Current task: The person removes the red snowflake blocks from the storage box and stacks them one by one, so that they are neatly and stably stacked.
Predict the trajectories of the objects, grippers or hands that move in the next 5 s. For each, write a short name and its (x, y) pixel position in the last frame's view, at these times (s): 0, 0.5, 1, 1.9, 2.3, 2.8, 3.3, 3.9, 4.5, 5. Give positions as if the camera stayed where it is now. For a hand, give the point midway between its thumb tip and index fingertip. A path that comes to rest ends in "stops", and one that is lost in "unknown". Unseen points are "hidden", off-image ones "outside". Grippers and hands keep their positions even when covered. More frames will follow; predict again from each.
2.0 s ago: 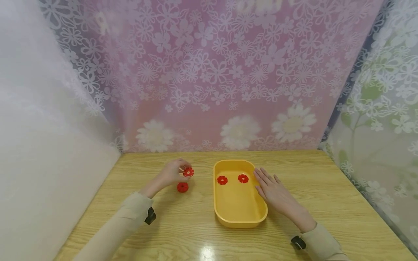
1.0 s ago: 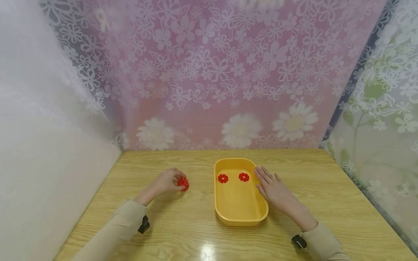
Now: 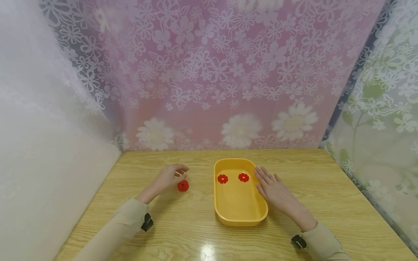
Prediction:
red snowflake block: (223, 179) (223, 179) (223, 179) (225, 179) (225, 179) (230, 177) (232, 174) (222, 171) (196, 171) (184, 173)
left hand: (193, 173) (211, 165) (232, 168) (230, 178) (230, 179) (237, 178) (239, 175) (230, 173) (205, 172) (192, 175)

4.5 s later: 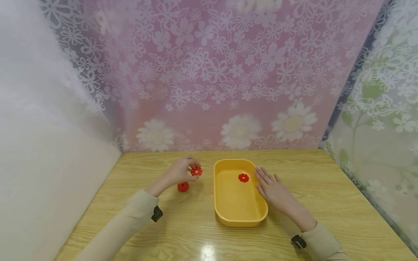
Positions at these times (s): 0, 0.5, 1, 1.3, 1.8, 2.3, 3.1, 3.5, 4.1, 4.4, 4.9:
red snowflake block: (196, 171) (184, 173) (183, 180) (182, 184) stops
left hand: (205, 172) (192, 175) (190, 182) (189, 184) (190, 185) (190, 175) (215, 161) (235, 163) (247, 173) (249, 176) (247, 183)

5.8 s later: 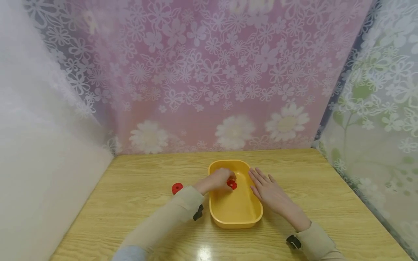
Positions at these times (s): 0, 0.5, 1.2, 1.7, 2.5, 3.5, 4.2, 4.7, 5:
red snowflake block: (232, 184) (233, 187) (231, 178) (224, 177) (199, 174) (174, 179) (174, 185) stops
left hand: (238, 184) (239, 187) (238, 179) (231, 178) (207, 175) (182, 179) (181, 185) stops

